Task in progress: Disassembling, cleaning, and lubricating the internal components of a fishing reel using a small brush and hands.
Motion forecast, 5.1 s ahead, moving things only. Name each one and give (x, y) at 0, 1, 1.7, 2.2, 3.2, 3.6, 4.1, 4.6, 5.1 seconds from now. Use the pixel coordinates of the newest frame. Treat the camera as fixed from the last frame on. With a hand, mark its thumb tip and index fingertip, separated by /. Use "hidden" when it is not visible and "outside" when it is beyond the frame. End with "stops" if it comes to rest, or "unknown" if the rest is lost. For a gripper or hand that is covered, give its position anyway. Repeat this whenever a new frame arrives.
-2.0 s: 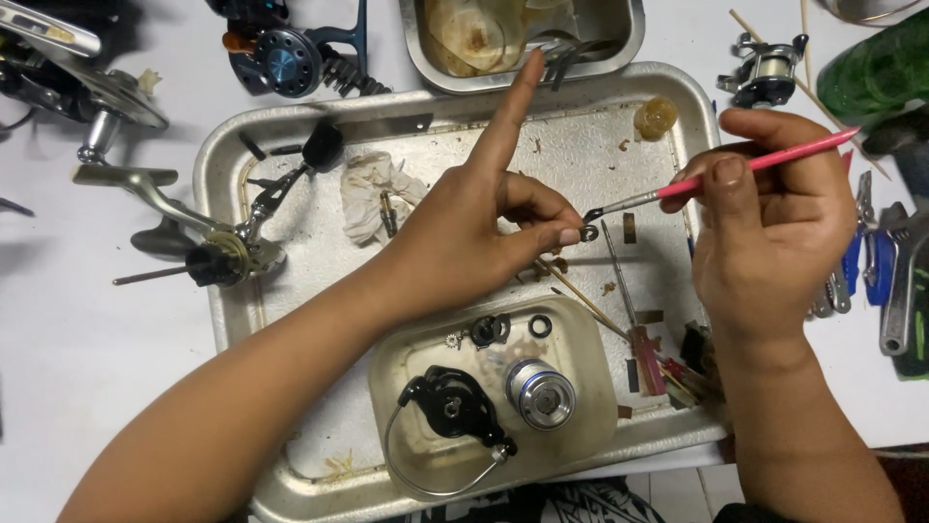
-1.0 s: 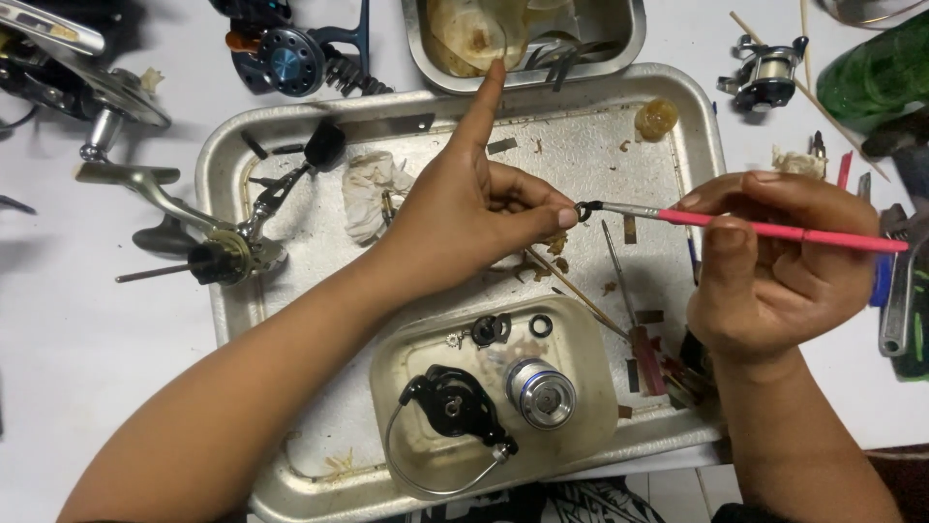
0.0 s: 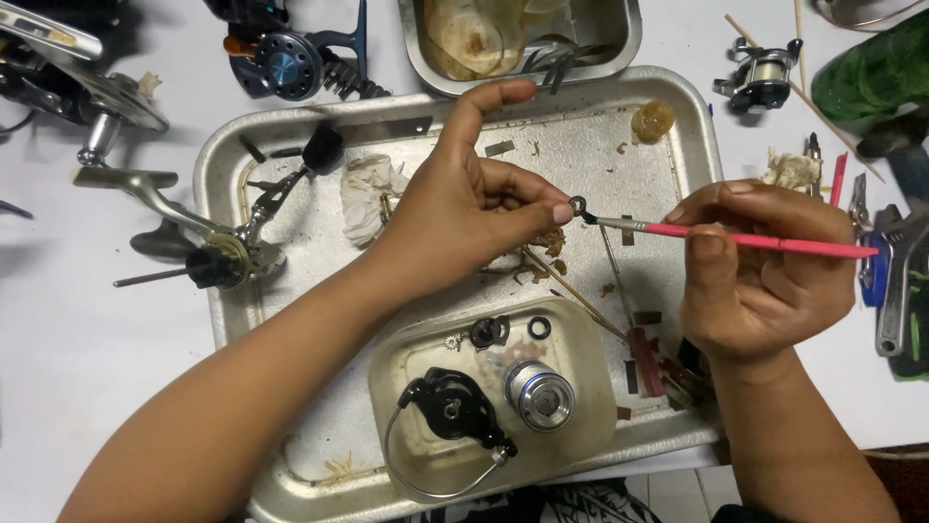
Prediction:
pink-handled small paintbrush: (730, 237) (675, 224) (672, 230) (659, 241) (751, 174) (785, 108) (729, 107) (726, 110) (786, 107)
small metal ring bearing: (576, 206) (576, 199) (608, 216) (603, 211) (583, 215) (565, 189) (555, 177) stops
left hand: (569, 220)/(533, 97) (559, 213)/(534, 98) (574, 219)/(552, 89) (575, 231)/(572, 94) (563, 223)/(526, 100) (549, 195)/(500, 82) (538, 186)/(481, 75) stops
right hand: (712, 225)/(741, 199) (630, 211)/(625, 185) (601, 221)/(618, 202) (604, 212)/(612, 196) (722, 176)/(712, 156) (767, 103)/(776, 85) (713, 104)/(718, 90) (716, 106)/(718, 93) (771, 97)/(789, 73)

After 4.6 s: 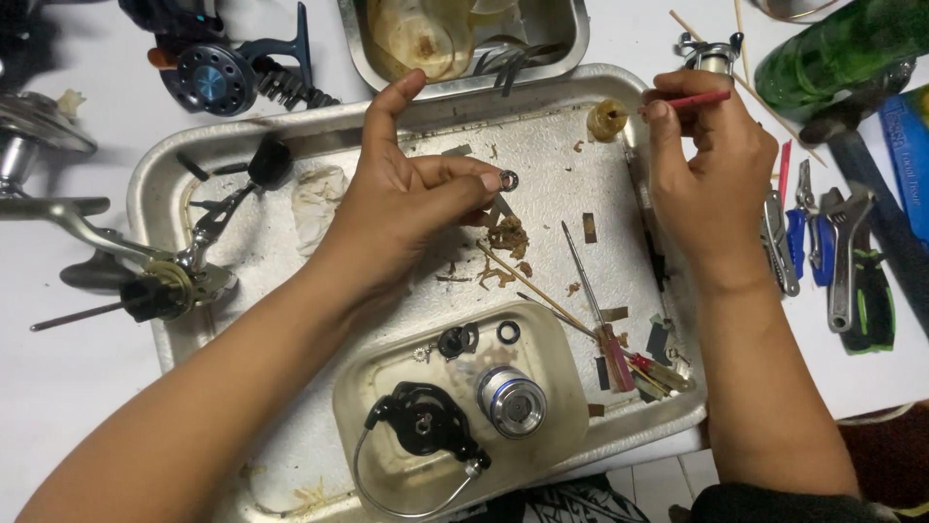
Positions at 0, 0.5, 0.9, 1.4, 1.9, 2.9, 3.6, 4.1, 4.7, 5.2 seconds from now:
pink-handled small paintbrush: (672, 105) (726, 100) (684, 103) (690, 103) (672, 147) (649, 149) (655, 155) (656, 161) (643, 154) (642, 151)
small metal ring bearing: (508, 180) (509, 178) (506, 177) (506, 176) (512, 178) (518, 185) (518, 185) (519, 186) (525, 191) (527, 197)
left hand: (493, 191)/(427, 82) (493, 188)/(426, 79) (490, 187)/(420, 76) (488, 187)/(422, 79) (491, 189)/(425, 86) (498, 194)/(433, 89) (499, 195)/(433, 87) (501, 194)/(435, 90) (508, 200)/(442, 88) (506, 203)/(444, 89)
right hand: (662, 102)/(663, 88) (712, 91)/(726, 68) (674, 99)/(676, 79) (675, 94)/(680, 79) (679, 147)/(685, 109) (651, 146)/(656, 119) (659, 152)/(667, 123) (656, 156)/(665, 131) (654, 148)/(654, 121) (649, 145)/(652, 120)

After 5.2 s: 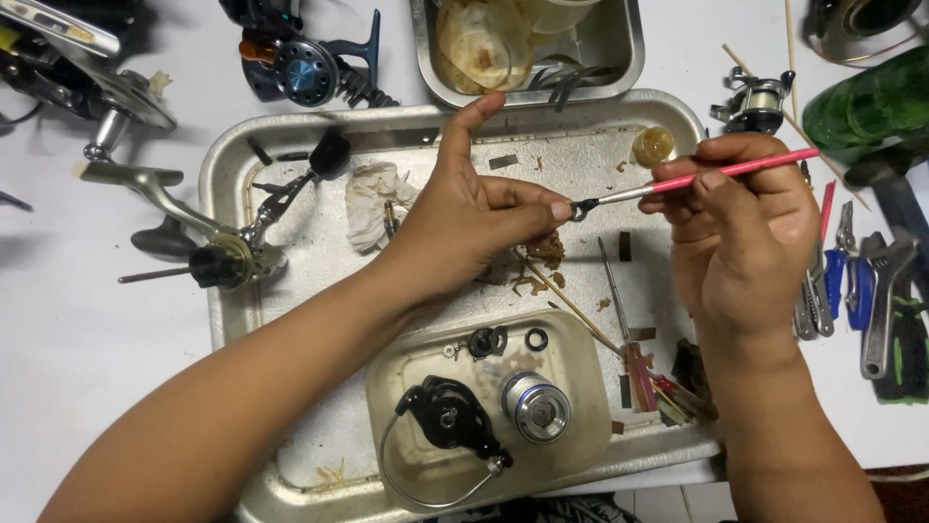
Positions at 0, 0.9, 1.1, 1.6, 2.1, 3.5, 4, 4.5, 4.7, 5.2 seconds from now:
pink-handled small paintbrush: (694, 179) (707, 181) (695, 189) (691, 192) (734, 220) (686, 258) (667, 274) (686, 258) (684, 261) (675, 262)
small metal ring bearing: (576, 212) (575, 209) (576, 210) (579, 220) (574, 202) (565, 194) (566, 195) stops
left hand: (558, 216)/(506, 103) (559, 215)/(500, 103) (560, 216)/(502, 107) (561, 225)/(512, 113) (556, 208)/(493, 100) (549, 201)/(485, 100) (550, 200)/(485, 99) (558, 213)/(496, 103) stops
right hand: (703, 174)/(707, 150) (718, 179)/(726, 152) (708, 190)/(715, 160) (703, 200)/(722, 180) (740, 217)/(774, 217) (674, 252)/(706, 258) (650, 274)/(669, 278) (671, 249)/(693, 255) (665, 257)/(687, 261) (657, 262)/(679, 258)

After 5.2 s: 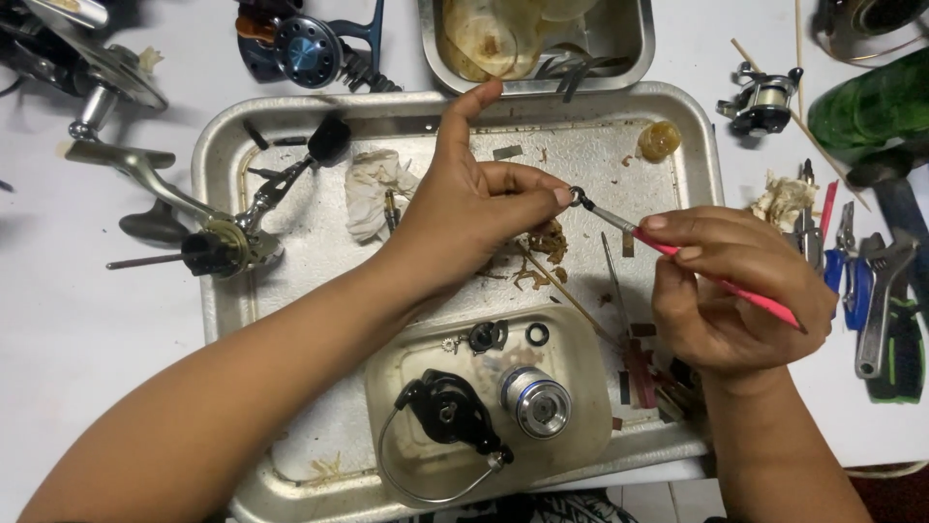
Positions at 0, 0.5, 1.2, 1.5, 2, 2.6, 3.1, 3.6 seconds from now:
pink-handled small paintbrush: (685, 259) (685, 265) (702, 271) (700, 215) (659, 246) (664, 249) (645, 269) (645, 269)
small metal ring bearing: (575, 195) (576, 193) (576, 195) (581, 199) (593, 218) (608, 223) (597, 231) (594, 234)
left hand: (564, 200)/(502, 89) (564, 200)/(506, 87) (566, 201)/(511, 90) (570, 207)/(515, 94) (582, 226)/(539, 100) (569, 207)/(550, 114) (586, 236)/(553, 122) (580, 240)/(554, 121)
right hand: (667, 258)/(690, 255) (664, 258)/(685, 258) (681, 262)/(699, 259) (690, 234)/(664, 233) (594, 228)/(616, 205) (618, 227)/(622, 211) (610, 235)/(602, 214) (604, 242)/(598, 215)

